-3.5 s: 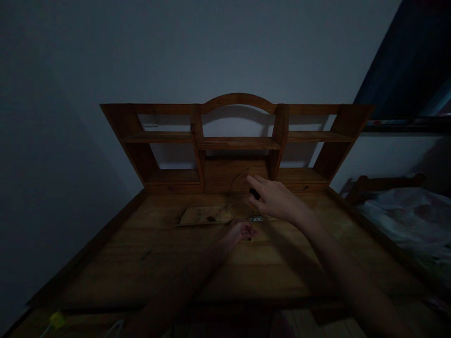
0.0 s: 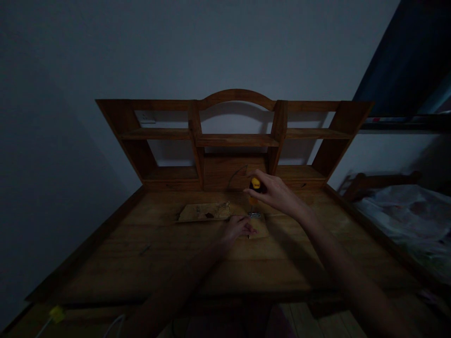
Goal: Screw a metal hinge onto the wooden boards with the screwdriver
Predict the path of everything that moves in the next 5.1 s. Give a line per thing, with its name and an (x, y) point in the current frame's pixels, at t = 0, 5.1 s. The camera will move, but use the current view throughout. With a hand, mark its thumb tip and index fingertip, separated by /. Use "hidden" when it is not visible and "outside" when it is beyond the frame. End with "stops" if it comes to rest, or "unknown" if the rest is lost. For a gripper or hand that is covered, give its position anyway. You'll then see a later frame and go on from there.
yellow and black screwdriver: (255, 192) (305, 233)
right hand: (249, 191)/(247, 179) (314, 240)/(316, 234)

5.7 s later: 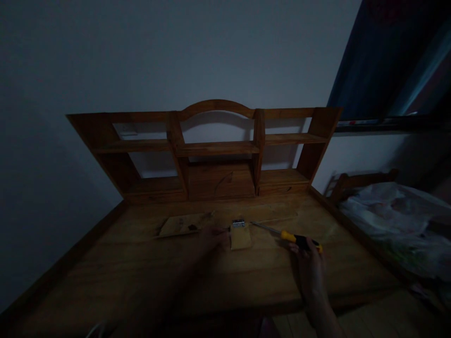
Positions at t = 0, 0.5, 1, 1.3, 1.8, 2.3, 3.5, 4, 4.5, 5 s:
yellow and black screwdriver: (292, 238) (297, 237) (275, 218) (263, 216) (261, 216) (252, 213) (250, 205) (249, 205) (251, 205) (253, 205)
left hand: (229, 233)/(227, 235) (238, 237)/(235, 238) stops
right hand: (300, 245)/(305, 239) (309, 237)/(311, 235) (278, 217)/(284, 213) (261, 216)/(265, 210) (259, 216)/(264, 211) (252, 217)/(250, 206) (247, 203)/(251, 190) (248, 202)/(250, 191) (250, 201)/(253, 192) (252, 201)/(255, 192)

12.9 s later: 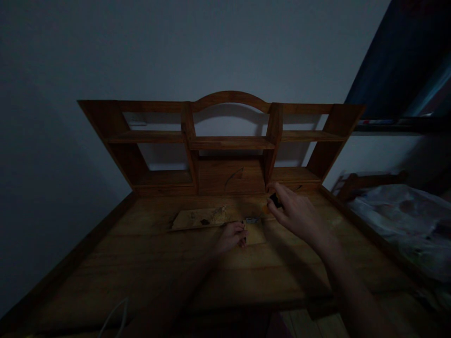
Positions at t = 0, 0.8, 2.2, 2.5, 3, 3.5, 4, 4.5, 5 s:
yellow and black screwdriver: (271, 204) (272, 204) (272, 204) (271, 205) (273, 206) (270, 207) (271, 204) (274, 203) (280, 201)
right hand: (272, 201)/(270, 190) (271, 199)/(270, 191) (271, 203)/(270, 191) (272, 206)/(267, 190) (272, 203)/(269, 189) (268, 198)/(268, 192) (269, 206)/(264, 190) (269, 205)/(273, 192) (277, 204)/(281, 194)

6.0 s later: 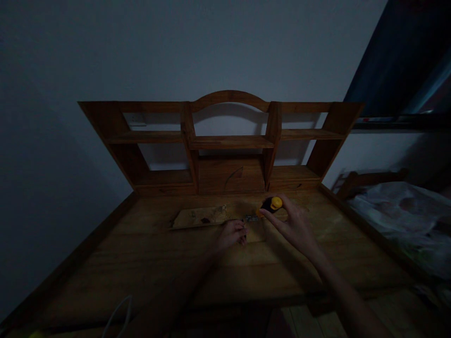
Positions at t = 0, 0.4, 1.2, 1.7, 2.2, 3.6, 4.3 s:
yellow and black screwdriver: (266, 207) (262, 209) (265, 209) (266, 208) (264, 209) (276, 208) (310, 198)
left hand: (252, 230)/(246, 230) (252, 230)/(247, 230) (251, 230)/(245, 230) (252, 230)/(246, 231) (252, 230)/(246, 231) (250, 220)/(247, 229) (239, 218)/(243, 214)
right hand: (263, 212)/(268, 202) (261, 218)/(260, 206) (264, 207)/(265, 198) (265, 206)/(269, 196) (264, 207)/(272, 202) (274, 203)/(281, 206) (316, 207)/(303, 204)

